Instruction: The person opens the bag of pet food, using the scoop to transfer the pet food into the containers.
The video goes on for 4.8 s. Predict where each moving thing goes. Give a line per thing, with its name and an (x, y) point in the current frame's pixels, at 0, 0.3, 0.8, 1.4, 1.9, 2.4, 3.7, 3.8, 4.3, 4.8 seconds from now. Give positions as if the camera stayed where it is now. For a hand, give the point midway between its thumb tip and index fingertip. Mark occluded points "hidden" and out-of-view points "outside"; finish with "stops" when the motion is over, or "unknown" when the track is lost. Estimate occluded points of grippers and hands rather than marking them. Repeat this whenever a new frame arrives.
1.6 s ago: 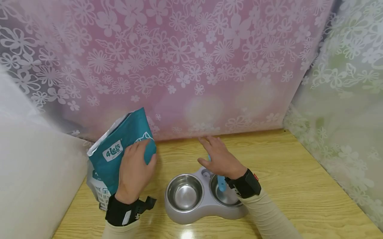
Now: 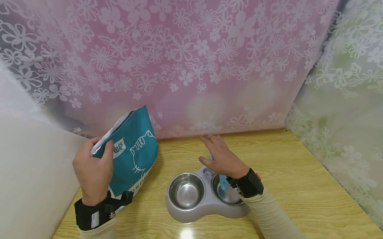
teal and white pet food bag: (124, 158) (126, 158) (132, 157) (141, 160) (144, 161) (144, 161) (146, 161) stops
left hand: (109, 139) (112, 139) (122, 142) (139, 147) (150, 152) (159, 155) (170, 161) (171, 161) (166, 158) (168, 161)
right hand: (203, 148) (202, 150) (199, 150) (199, 151) (196, 151) (190, 157) (179, 166) stops

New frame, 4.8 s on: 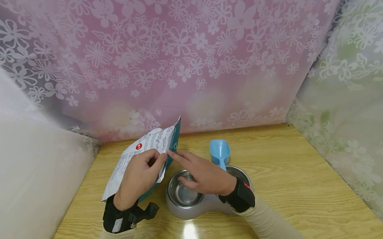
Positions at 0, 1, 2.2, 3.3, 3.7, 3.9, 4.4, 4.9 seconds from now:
left hand: (166, 159) (167, 162) (154, 155) (141, 153) stops
right hand: (176, 166) (176, 166) (182, 169) (185, 170) (184, 169) (197, 154) (226, 157) (223, 162)

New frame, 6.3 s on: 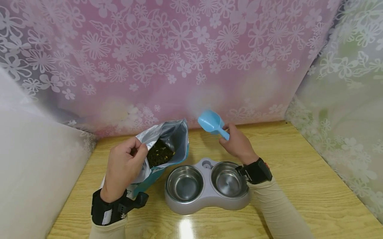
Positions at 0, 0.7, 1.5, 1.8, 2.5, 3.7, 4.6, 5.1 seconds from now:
light blue plastic scoop: (215, 125) (208, 117) (205, 132) (198, 135) (192, 136) (166, 148) (168, 147) (167, 145)
left hand: (144, 150) (144, 150) (145, 149) (145, 149) (147, 150) (147, 151) (154, 149) (148, 145)
right hand: (225, 134) (232, 118) (236, 124) (225, 130) (213, 137) (172, 156) (179, 143) (181, 140)

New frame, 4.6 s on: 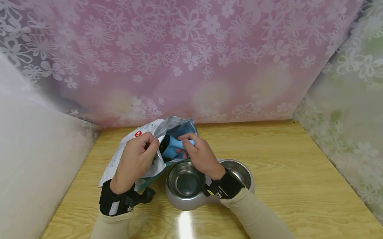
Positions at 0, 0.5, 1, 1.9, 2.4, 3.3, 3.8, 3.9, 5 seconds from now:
light blue plastic scoop: (172, 145) (170, 143) (170, 138) (181, 133) (185, 133) (188, 131) (191, 130) stops
left hand: (157, 145) (151, 141) (141, 138) (138, 138) stops
right hand: (183, 139) (186, 137) (191, 133) (209, 127) (216, 124) (222, 122) (226, 120) (226, 120) (228, 118)

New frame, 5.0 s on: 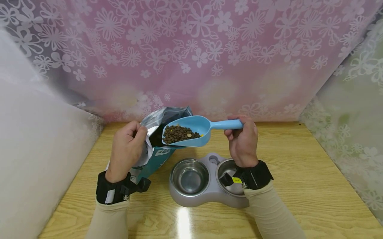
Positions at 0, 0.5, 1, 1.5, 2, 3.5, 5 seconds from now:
light blue plastic scoop: (200, 129) (206, 128) (221, 129) (230, 133) (231, 142) (216, 153) (216, 154)
right hand: (237, 117) (243, 116) (257, 115) (265, 116) (260, 120) (241, 127) (236, 128)

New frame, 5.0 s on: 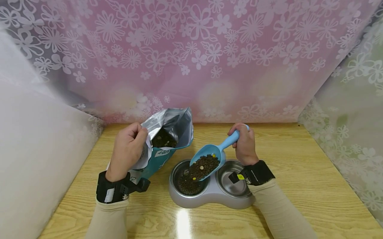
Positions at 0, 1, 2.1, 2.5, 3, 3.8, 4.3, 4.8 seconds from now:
light blue plastic scoop: (215, 155) (215, 156) (213, 157) (213, 158) (213, 160) (207, 129) (204, 127) (200, 135)
right hand: (235, 130) (235, 130) (230, 136) (226, 146) (235, 137) (246, 121) (240, 122) (229, 137)

